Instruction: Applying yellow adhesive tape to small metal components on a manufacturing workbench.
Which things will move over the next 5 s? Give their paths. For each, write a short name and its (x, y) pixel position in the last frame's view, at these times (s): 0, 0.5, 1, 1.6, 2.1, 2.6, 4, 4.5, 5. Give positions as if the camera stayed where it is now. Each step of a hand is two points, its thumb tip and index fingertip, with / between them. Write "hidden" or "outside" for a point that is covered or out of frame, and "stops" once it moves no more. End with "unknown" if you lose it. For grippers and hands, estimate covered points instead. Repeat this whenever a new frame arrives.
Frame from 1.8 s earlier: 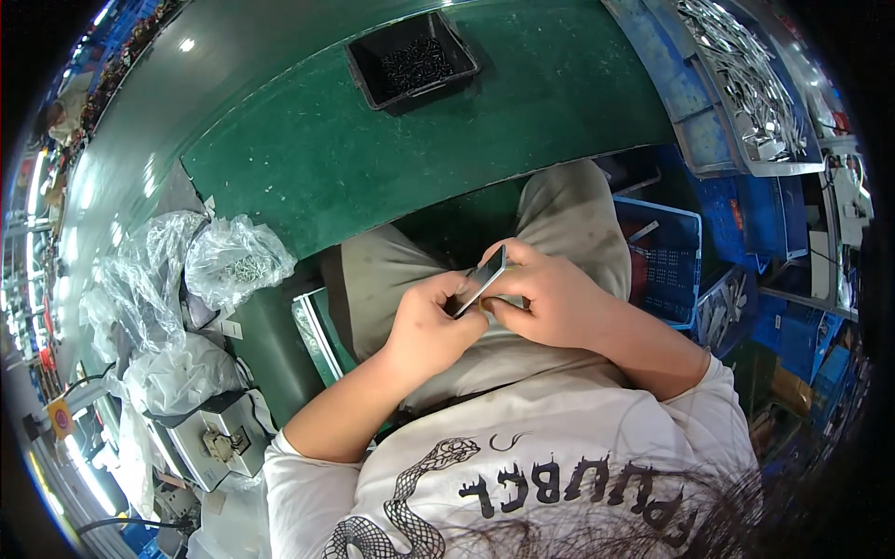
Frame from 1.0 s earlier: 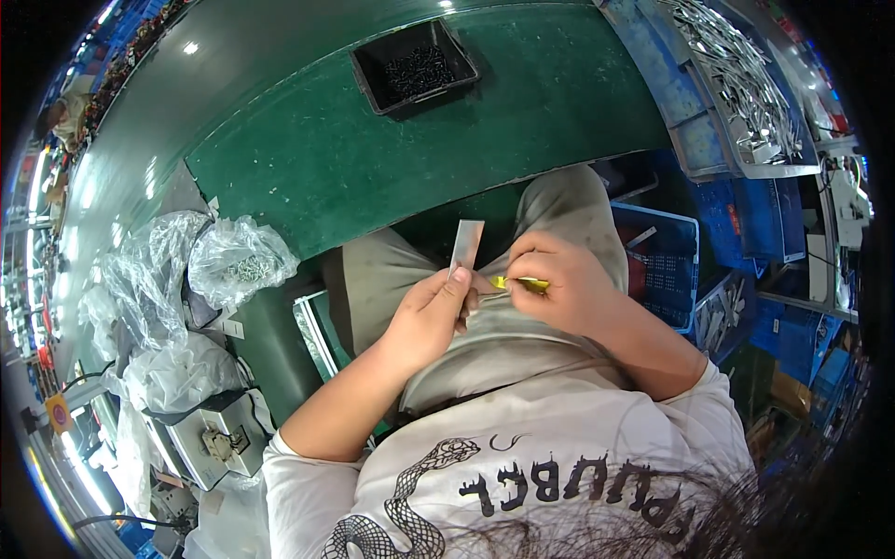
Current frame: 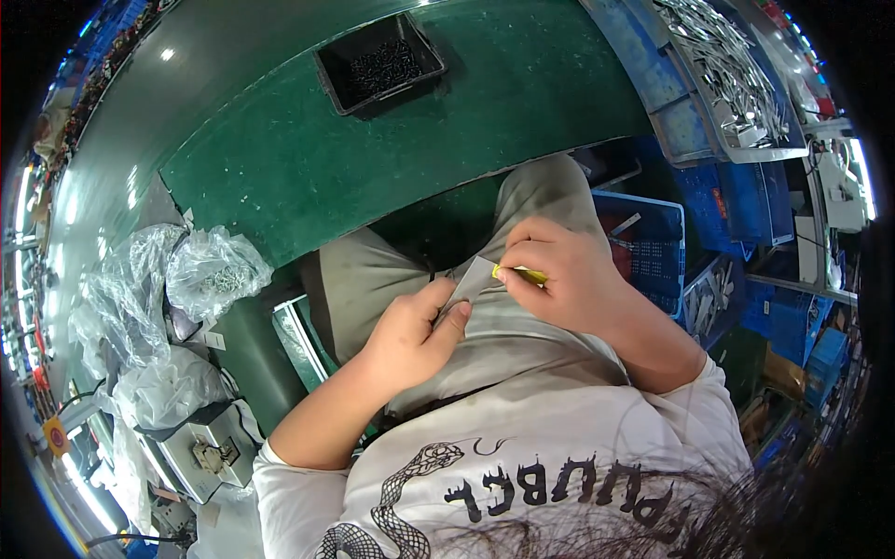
yellow tape roll: (523, 275) (524, 277) (521, 278) (516, 284) (501, 272) (501, 263) (523, 263) (529, 262) (535, 259)
flat silver metal strip: (467, 286) (468, 289) (466, 293) (458, 298) (454, 293) (447, 283) (451, 279) (452, 288) (452, 289)
left hand: (459, 308)/(458, 315) (458, 311)/(457, 312) (472, 318)/(452, 314) (473, 326)/(439, 319) (458, 316)/(460, 311) (456, 296)/(457, 272) (454, 297)/(456, 249) (449, 305)/(454, 256) (448, 310)/(455, 260)
right hand: (506, 277)/(510, 273) (505, 278)/(511, 275) (502, 282)/(507, 265) (500, 294)/(512, 276) (491, 296)/(502, 267) (510, 293)/(490, 280) (542, 305)/(505, 288) stops

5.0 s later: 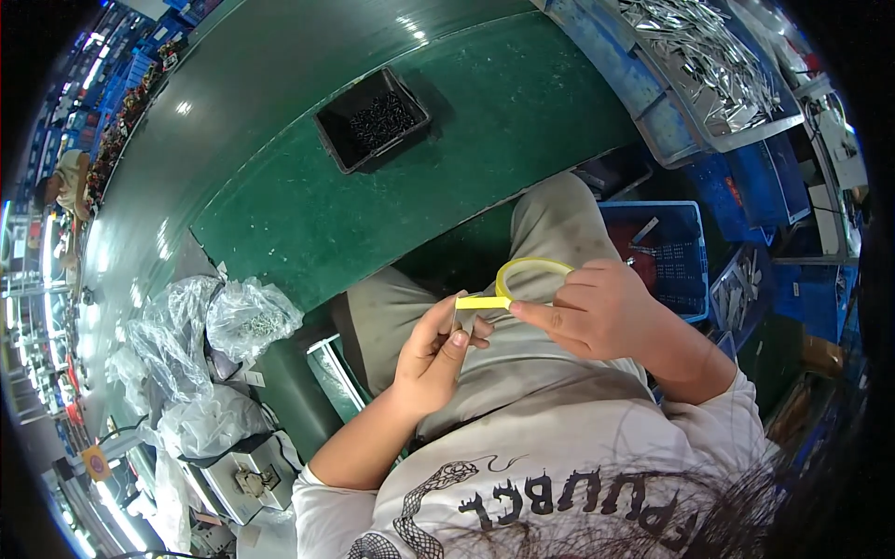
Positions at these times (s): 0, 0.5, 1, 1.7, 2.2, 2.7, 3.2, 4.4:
flat silver metal strip: (463, 320) (463, 321) (463, 322) (468, 327) (466, 324) (464, 335) (463, 345) (463, 350)
left hand: (461, 339)/(462, 293) (460, 339)/(461, 294) (461, 340)/(460, 295) (486, 356)/(464, 293) (470, 350)/(462, 304) (468, 350)/(473, 318) (459, 354)/(465, 313) (454, 364)/(464, 322)
right hand: (551, 327)/(512, 312) (551, 322)/(513, 307) (549, 321)/(512, 305) (545, 319)/(509, 304) (539, 326)/(501, 310) (539, 319)/(499, 305) (538, 326)/(501, 320) (528, 328)/(491, 321)

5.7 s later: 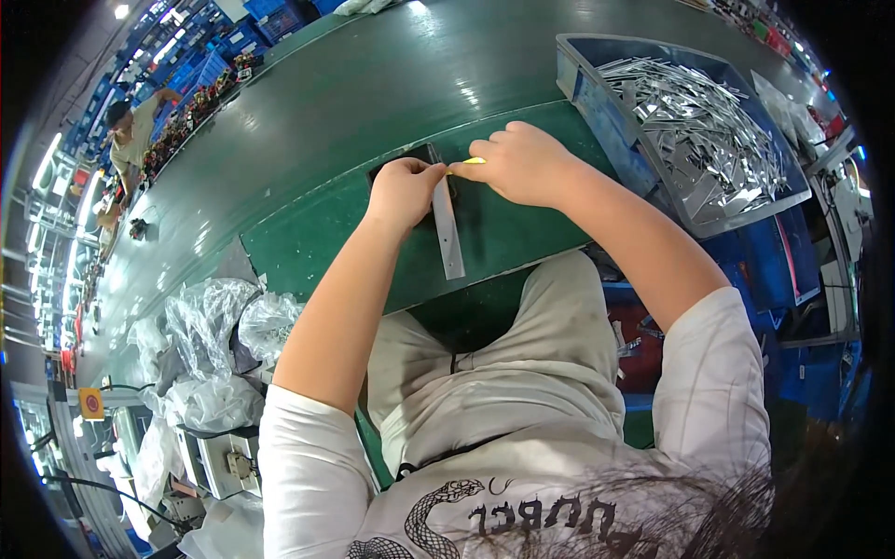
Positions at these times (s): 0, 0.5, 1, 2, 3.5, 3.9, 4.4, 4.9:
yellow tape roll: (475, 162) (468, 154) (497, 158) (495, 165) stops
flat silver metal strip: (447, 228) (446, 214) (447, 211) (523, 352) hidden hidden hidden hidden
flat silver metal strip: hidden hidden hidden hidden hidden (680, 150) (699, 119) (442, 365)
left hand: (440, 166)/(438, 180) (436, 159)/(434, 168) (420, 156)/(427, 167) (511, 313)/(538, 291) (455, 337)/(459, 313) (453, 337)/(458, 318) (458, 345)/(454, 335) (426, 331)/(456, 302)
right hand: (483, 170)/(455, 168) (476, 160)/(448, 160) (498, 192)/(481, 180) (529, 390)/(535, 383) (709, 180)/(721, 176) (686, 180)/(699, 174) (689, 134)/(695, 138) (434, 358)/(436, 350)

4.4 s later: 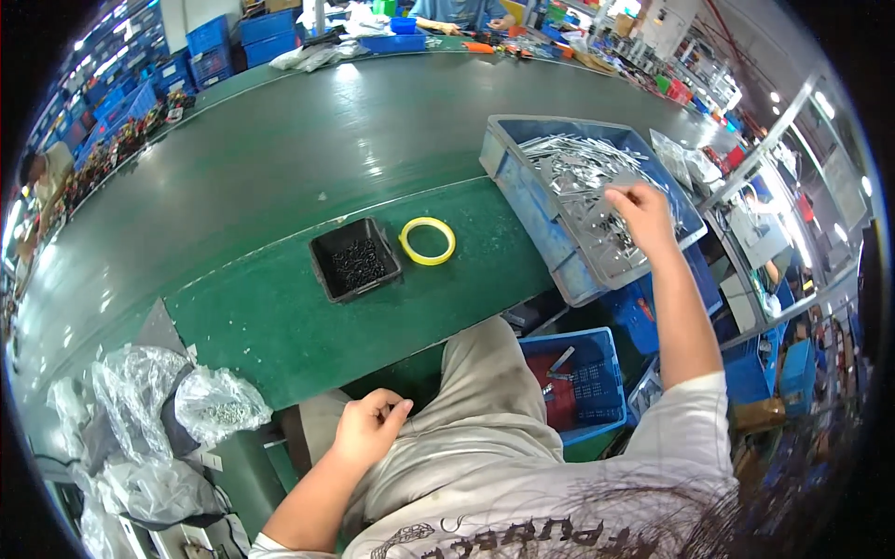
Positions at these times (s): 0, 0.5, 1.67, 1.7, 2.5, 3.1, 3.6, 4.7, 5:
yellow tape roll: (427, 240) (427, 240) (440, 375) (440, 378) stops
flat silver metal strip: (615, 191) (404, 430) (386, 405) (388, 407) (401, 418) (404, 417) (400, 411) (395, 403) (391, 401)
left hand: (406, 410)/(399, 402) (387, 399)/(402, 369) (402, 407)/(398, 404) (402, 408)/(399, 407) (408, 415)/(410, 416) (410, 419)/(412, 421) (413, 410)/(420, 416) (406, 404)/(403, 416) (404, 402)/(401, 413)
right hand: (606, 205)/(610, 207) (398, 424)/(396, 416) (461, 412)/(461, 402) (462, 414)/(462, 404) (465, 418)/(468, 403) (463, 417)/(466, 403) (462, 421)/(463, 409) (451, 419)/(455, 409) (454, 422)/(456, 411)

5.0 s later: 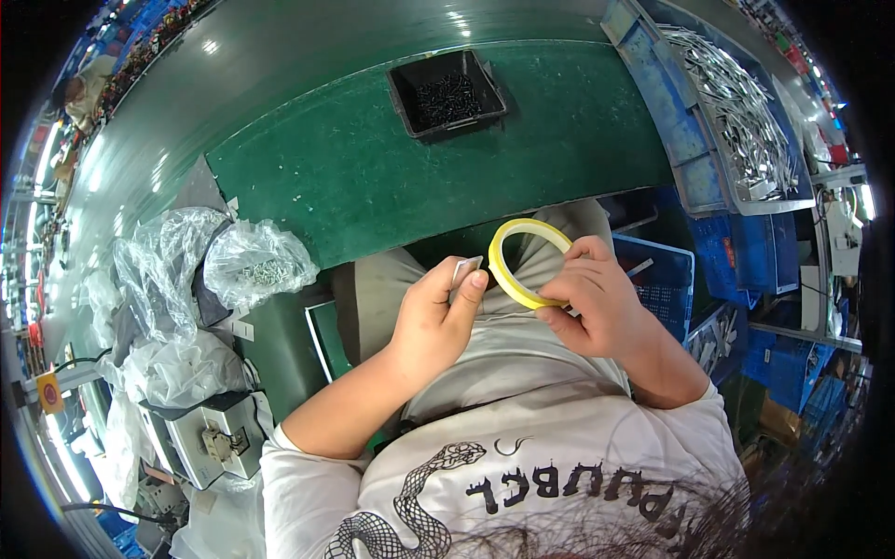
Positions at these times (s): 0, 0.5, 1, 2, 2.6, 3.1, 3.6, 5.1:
left hand: (481, 276)/(474, 290) (480, 279)/(479, 296) (482, 279)/(480, 300) (488, 285)/(483, 299) (484, 292)/(465, 299) (472, 293)/(459, 303) (470, 283)/(474, 288) (487, 291)/(466, 297)

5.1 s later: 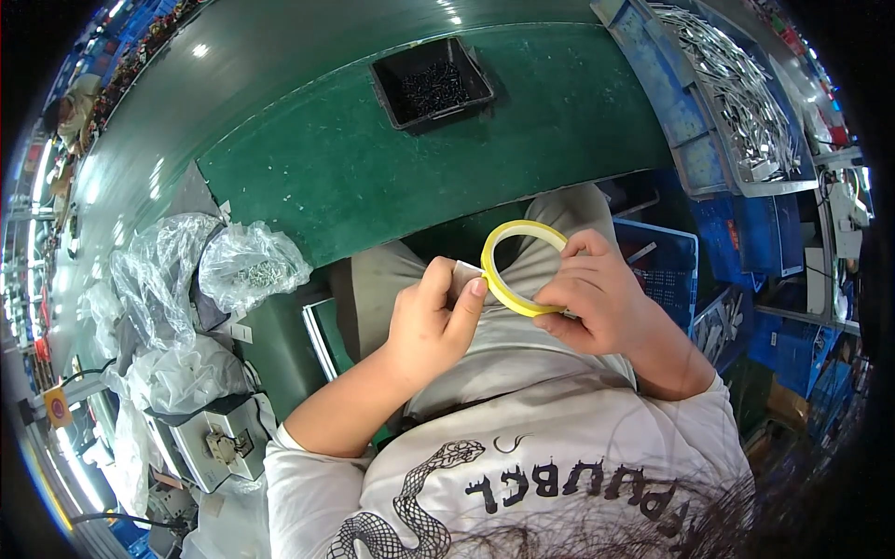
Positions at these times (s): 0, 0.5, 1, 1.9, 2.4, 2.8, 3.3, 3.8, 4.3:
yellow tape roll: (524, 267) (517, 270) (518, 267) (523, 256) stops
left hand: (482, 283)/(461, 290) (474, 288)/(462, 302) (474, 298)/(467, 314) (482, 282)/(489, 263) (472, 282)/(464, 261) (472, 286)/(451, 254) (469, 285)/(460, 254) (472, 292)/(465, 262) (472, 295)/(467, 265)
right hand: (534, 323)/(545, 304) (531, 323)/(540, 310) (531, 320)/(541, 306) (528, 305)/(538, 289) (518, 302)/(530, 285) (520, 300)/(530, 285) (519, 300)/(533, 284) (520, 297)/(529, 280) (523, 294)/(531, 279)

